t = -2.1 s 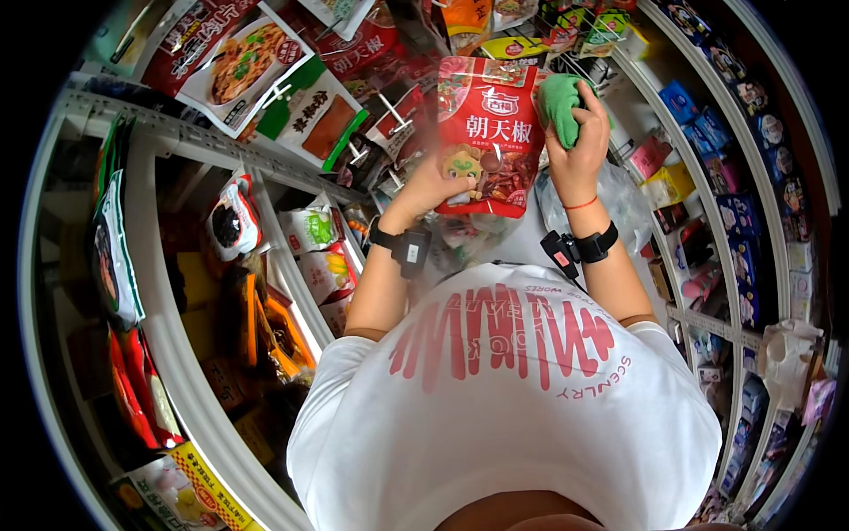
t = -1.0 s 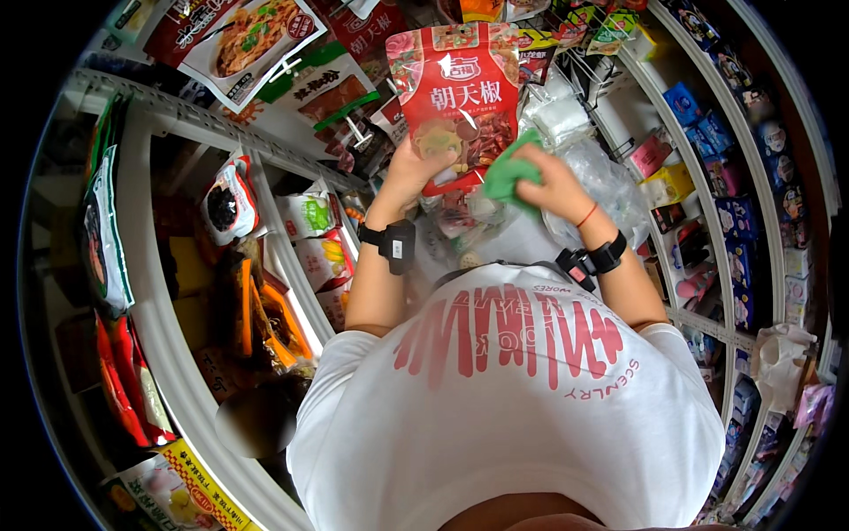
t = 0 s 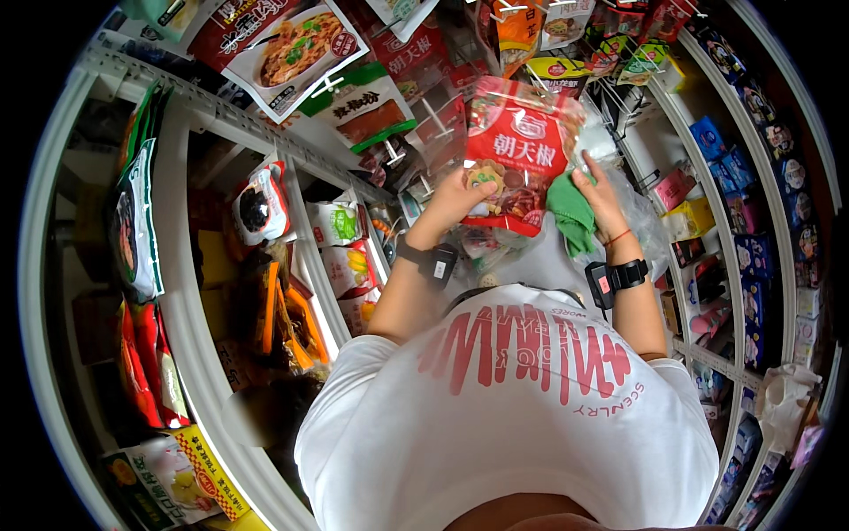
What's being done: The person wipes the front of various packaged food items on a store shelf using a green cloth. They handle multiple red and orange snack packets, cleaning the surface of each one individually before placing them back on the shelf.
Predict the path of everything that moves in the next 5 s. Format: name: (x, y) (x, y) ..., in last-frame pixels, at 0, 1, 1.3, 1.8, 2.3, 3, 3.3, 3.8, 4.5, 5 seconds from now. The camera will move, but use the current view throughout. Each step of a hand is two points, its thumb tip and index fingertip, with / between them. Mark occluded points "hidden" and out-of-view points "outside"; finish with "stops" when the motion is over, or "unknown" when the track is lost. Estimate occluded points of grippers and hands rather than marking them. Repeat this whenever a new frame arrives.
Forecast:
green cloth: (572, 212) (586, 225) (587, 225) (584, 223) (590, 212) (596, 231) (627, 186) (524, 177) (549, 198) (587, 205)
red chili pepper packet: (517, 155) (558, 166) (561, 165) (557, 164) (565, 151) hidden hidden hidden hidden hidden
red chili pepper packet: (411, 56) (408, 62) (413, 60) (427, 63) (445, 108) (552, 172) (543, 168) (535, 160) (506, 147) (517, 149)
left hand: (495, 184)/(497, 169) (433, 95)/(379, 97) (439, 87)/(407, 89) (449, 85)/(436, 76) (453, 150)/(447, 135) (510, 177)/(516, 176) (513, 183)/(515, 179) (506, 179)/(511, 177) (482, 157)/(496, 164) (480, 160)/(494, 168)
right hand: (576, 171)/(574, 159) (598, 185)/(591, 183) (600, 184)/(593, 183) (595, 182)/(589, 182) (604, 172)/(597, 171) (595, 186)/(589, 180) (652, 172)/(642, 164) (540, 202)/(518, 173) (571, 199)/(555, 177) (598, 187)/(596, 174)

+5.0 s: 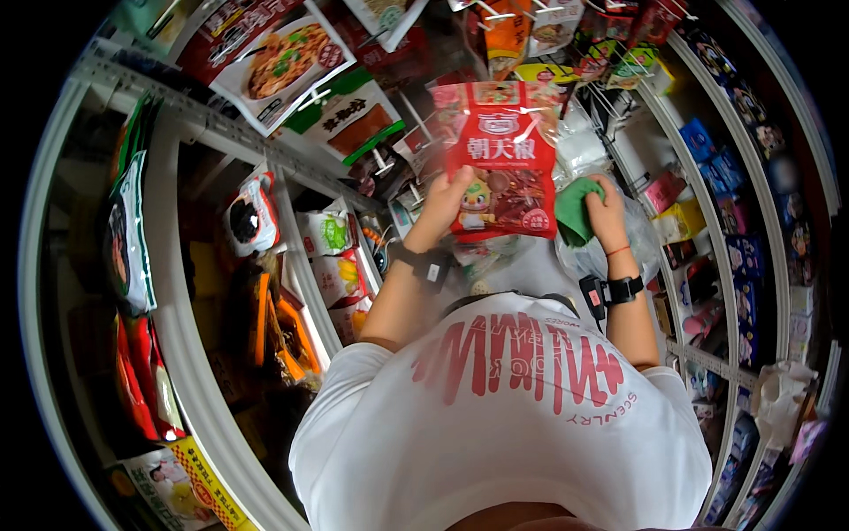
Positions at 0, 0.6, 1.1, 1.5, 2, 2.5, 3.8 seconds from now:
green cloth: (576, 211) (612, 239) (609, 231) (613, 232) (621, 237) (623, 233) (624, 220)
red chili pepper packet: (503, 158) (562, 186) (562, 188) (568, 179) (581, 180) (579, 185) (588, 166)
red chili pepper packet: (397, 57) (397, 57) (397, 57) (397, 57) (404, 48) (424, 59) (538, 160)
left hand: (467, 169)/(482, 177) (536, 191)/(540, 186) (532, 189)/(534, 179) (423, 89)/(381, 86) (409, 72)/(356, 80) (423, 72)/(409, 69) (486, 182)/(489, 183)
right hand: (586, 193)/(584, 180) (604, 183)/(588, 179) (602, 180)/(591, 184) (610, 182)/(604, 190) (623, 187)/(613, 185) (620, 186)/(610, 181) (626, 176)/(618, 171)

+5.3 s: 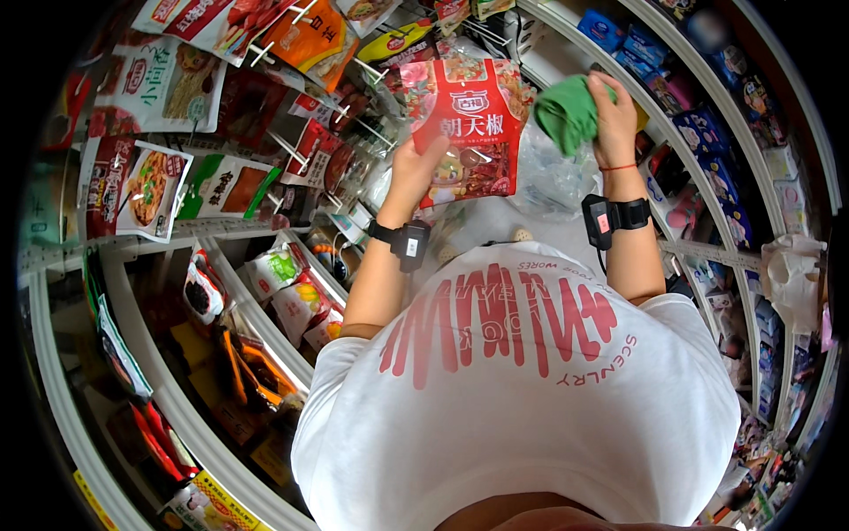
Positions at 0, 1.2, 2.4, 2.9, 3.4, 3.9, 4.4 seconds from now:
green cloth: (566, 113) (515, 114) (538, 133) (545, 175) (535, 178) (541, 168) (530, 167)
red chili pepper packet: (467, 130) (465, 120) (441, 115) (456, 128) (458, 137) (455, 139) (474, 134)
left hand: (444, 139)/(447, 140) (438, 125)/(446, 123) (410, 125)/(417, 116) (417, 134)/(426, 131) (426, 140)/(431, 142) (429, 145)/(432, 143) (461, 148)/(460, 144)
right hand: (581, 85)/(582, 77) (544, 124)/(520, 107) (559, 112)/(544, 115) (521, 123)/(520, 107) (520, 126)/(514, 132) (547, 111)/(536, 115) (545, 117)/(531, 121)

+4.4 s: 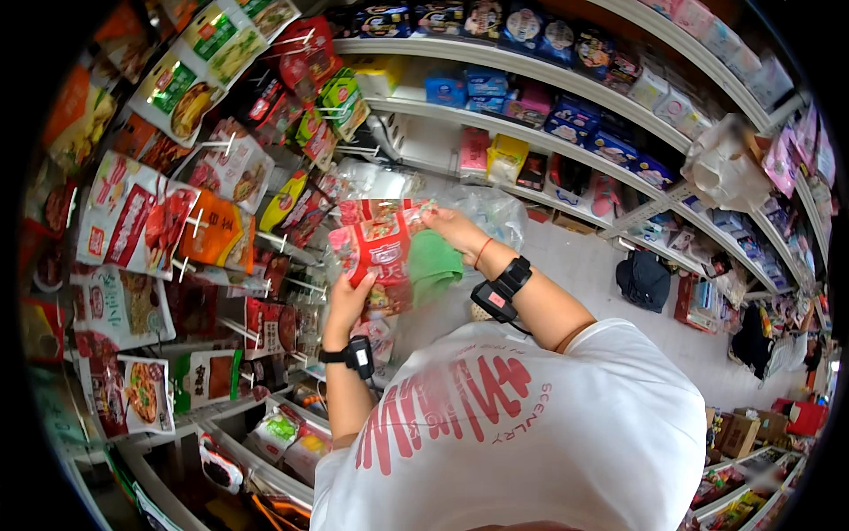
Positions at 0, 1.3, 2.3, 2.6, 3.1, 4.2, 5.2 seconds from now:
green cloth: (434, 264) (392, 265) (408, 255) (407, 267) (396, 255) (421, 270) (431, 220)
red chili pepper packet: (375, 262) (347, 266) (364, 264) (364, 277) (350, 257) hidden hidden
red chili pepper packet: hidden hidden (196, 311) (216, 334) (242, 358) (360, 307) (363, 283)
left hand: (373, 276)/(372, 272) (193, 288)/(178, 318) (210, 303)/(205, 316) (244, 324)/(230, 331) (268, 362)/(256, 356) (332, 287)/(329, 279) (332, 259)/(331, 248)
right hand: (424, 215)/(416, 224) (372, 214)/(368, 221) (386, 208)/(381, 215) (381, 224)/(376, 230) (381, 210)/(374, 213) (388, 233)/(387, 242) (428, 187)/(424, 190)

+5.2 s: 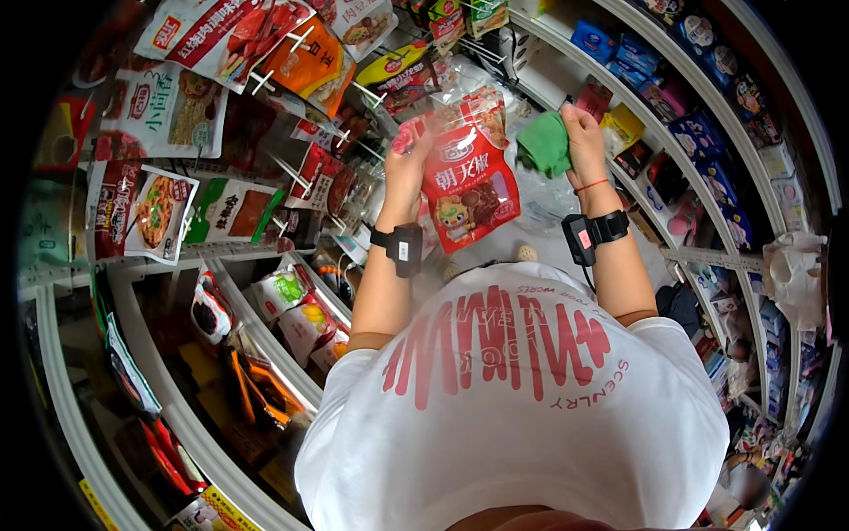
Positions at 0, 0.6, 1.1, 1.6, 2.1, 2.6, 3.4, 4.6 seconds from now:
green cloth: (544, 143) (516, 158) (506, 182) (473, 189) (470, 180) (496, 200) (506, 178) (501, 184)
red chili pepper packet: (463, 169) (428, 151) (440, 190) (413, 196) (413, 173) (449, 172) stops
red chili pepper packet: hidden hidden hidden hidden hidden (255, 120) (265, 136) (290, 175)
left hand: (430, 133)/(432, 123) (385, 134)/(385, 127) (413, 154)/(415, 146) (364, 162)/(374, 152) (288, 148)/(265, 154) (248, 126)/(219, 150) (240, 132)/(236, 129) (294, 211)/(298, 204)
right hand: (556, 110)/(548, 112) (521, 159)/(508, 149) (480, 148)/(484, 138) (448, 148)/(443, 143) (454, 133)/(451, 133) (500, 151)/(496, 148) (497, 130)/(492, 129) (489, 133)/(486, 135)

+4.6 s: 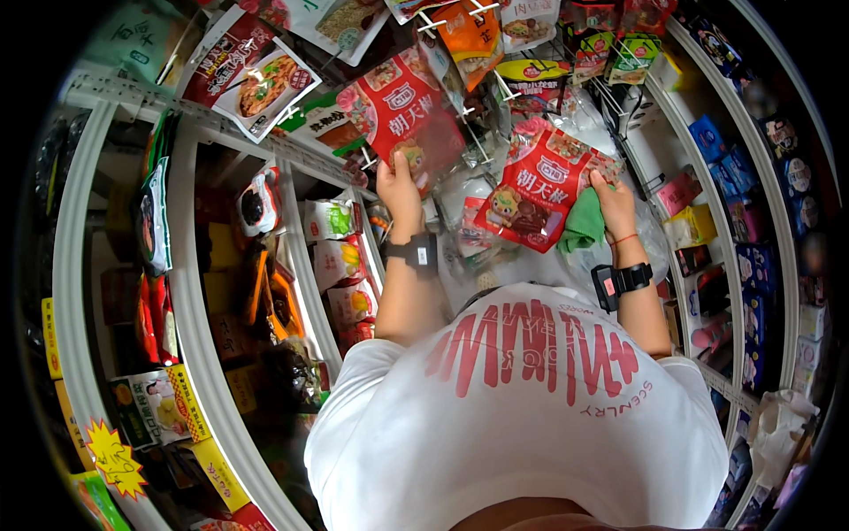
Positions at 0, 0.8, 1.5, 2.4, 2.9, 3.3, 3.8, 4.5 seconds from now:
green cloth: (582, 222) (573, 238) (594, 207) (602, 182) (601, 197) (615, 217) (616, 200) (557, 231)
red chili pepper packet: (545, 185) (523, 217) (499, 250) (502, 238) (504, 239) (508, 239) (504, 190) (510, 238)
red chili pepper packet: (403, 119) (523, 194) (532, 173) (532, 164) (530, 161) (564, 170) (583, 130) (547, 168)
left hand: (393, 152)/(400, 148) (483, 190)/(491, 188) (491, 169)/(495, 171) (500, 162)/(502, 162) (495, 160)/(501, 165) (497, 162)/(507, 161) (479, 150)/(492, 150) (497, 164)/(502, 176)
right hand: (593, 173)/(589, 173) (566, 180)/(562, 169) (600, 167)/(598, 160) (614, 174)/(607, 159) (616, 168)/(608, 163) (608, 174)/(605, 174) (598, 173)/(612, 178) (519, 199)/(528, 190)

